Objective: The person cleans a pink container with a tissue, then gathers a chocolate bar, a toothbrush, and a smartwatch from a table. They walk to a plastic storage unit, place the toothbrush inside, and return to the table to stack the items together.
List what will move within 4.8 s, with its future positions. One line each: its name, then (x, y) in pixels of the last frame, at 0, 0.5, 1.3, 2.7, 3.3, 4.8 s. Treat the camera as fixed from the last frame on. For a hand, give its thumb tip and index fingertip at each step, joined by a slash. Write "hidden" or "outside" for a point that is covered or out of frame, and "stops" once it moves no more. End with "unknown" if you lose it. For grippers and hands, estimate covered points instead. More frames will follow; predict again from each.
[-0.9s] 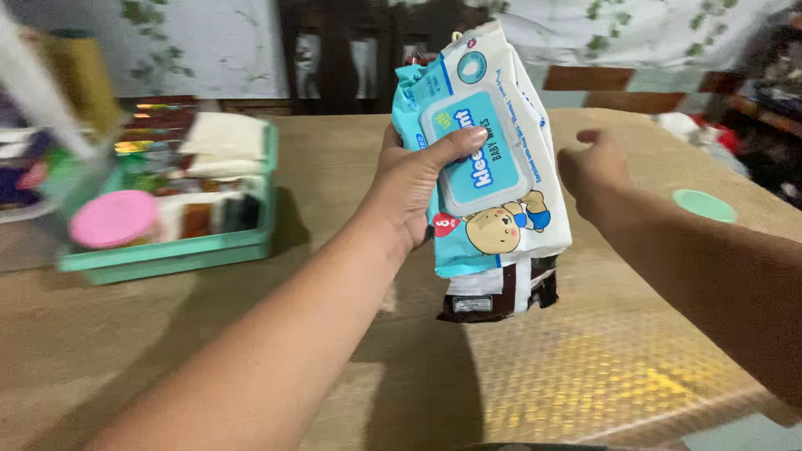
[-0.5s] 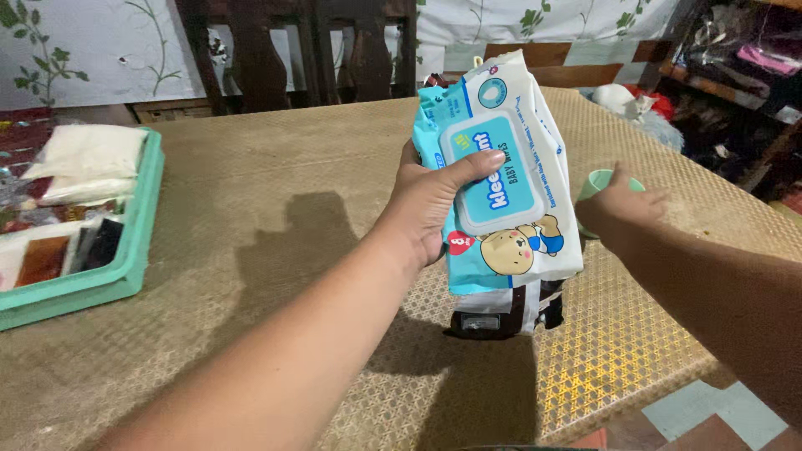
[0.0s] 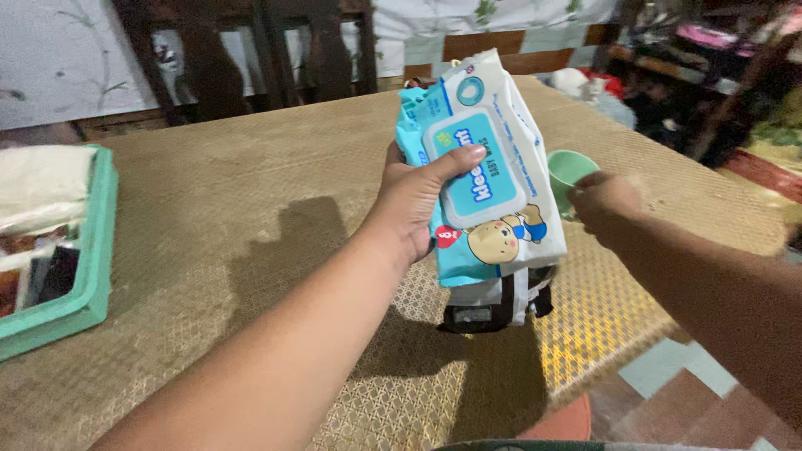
baby wipes pack bunched with brown wrapper: (482, 190) (510, 217) hidden hidden hidden hidden
left hand: (479, 152)/(448, 127) (515, 167)/(501, 111) unknown
right hand: (571, 193)/(576, 192) (584, 248)/(608, 226) unknown

